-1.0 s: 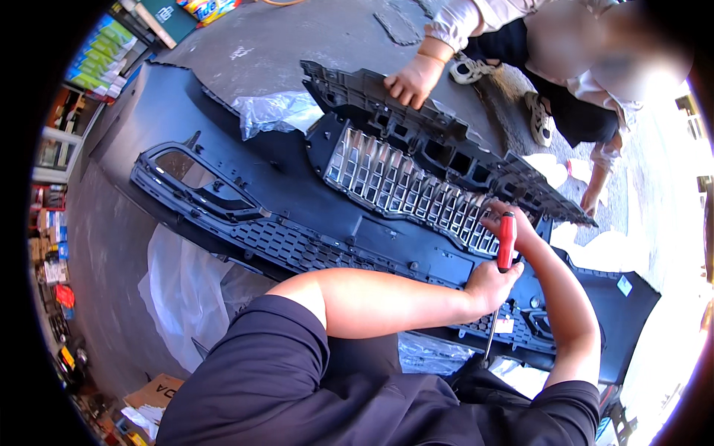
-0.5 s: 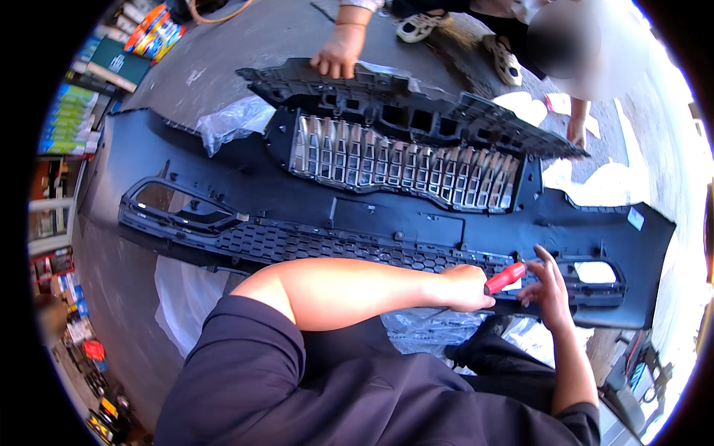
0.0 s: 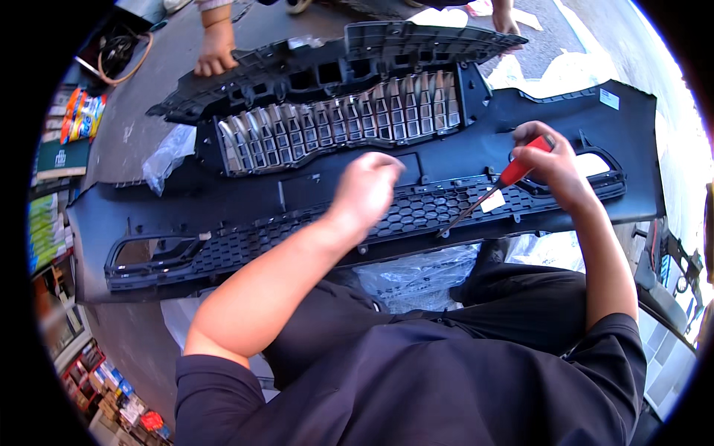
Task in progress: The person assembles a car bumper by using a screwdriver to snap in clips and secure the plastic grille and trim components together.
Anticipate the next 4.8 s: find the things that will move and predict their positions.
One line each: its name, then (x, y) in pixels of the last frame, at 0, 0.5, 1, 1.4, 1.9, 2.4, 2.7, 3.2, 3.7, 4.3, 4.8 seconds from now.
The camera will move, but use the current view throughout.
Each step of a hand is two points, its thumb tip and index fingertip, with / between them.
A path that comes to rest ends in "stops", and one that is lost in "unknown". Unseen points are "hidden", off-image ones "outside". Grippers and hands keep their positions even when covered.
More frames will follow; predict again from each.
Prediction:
red-handled screwdriver: (505, 180) (504, 163) (506, 153) (495, 147) (492, 144) (487, 142) (484, 141) (489, 146) (493, 154) (487, 149) (487, 146)
left hand: (402, 174)/(406, 175) (409, 177)/(417, 178) (401, 176)/(414, 175) (414, 176)/(425, 181) (421, 179)/(428, 184) (415, 185)/(424, 184) (414, 184)/(425, 186) (437, 201)/(441, 193) (459, 208)/(450, 219) (429, 199)/(448, 201) (398, 157)/(419, 145)
right hand: (516, 154)/(515, 143) (518, 153)/(525, 148) (517, 145)/(524, 136) (510, 145)/(516, 132) (508, 141)/(514, 129) (503, 139)/(509, 127) (501, 140)/(507, 126) (504, 138)/(510, 123) (508, 134)/(513, 125) (503, 131)/(510, 127) (500, 133)/(510, 123)

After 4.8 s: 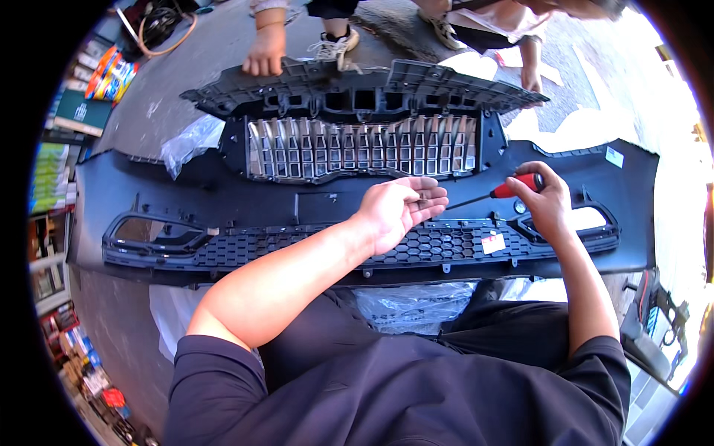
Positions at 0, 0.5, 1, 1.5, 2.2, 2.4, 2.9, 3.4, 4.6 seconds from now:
red-handled screwdriver: (496, 193) (498, 194) (504, 213) (457, 269) (414, 314) stops
left hand: (417, 193)/(437, 185) (417, 187)/(434, 175) (402, 164)/(409, 159) (418, 151)/(425, 171) (439, 271)/(441, 283) (414, 304)/(422, 318) (594, 246)/(601, 276) (577, 82)/(575, 79) outside/(565, 2)
right hand: (510, 182)/(519, 173) (509, 181)/(520, 174) (513, 198)/(521, 193) (453, 338)/(444, 330) (484, 319)/(479, 308) (596, 311)/(596, 307) outside (621, 445)/(615, 444) outside

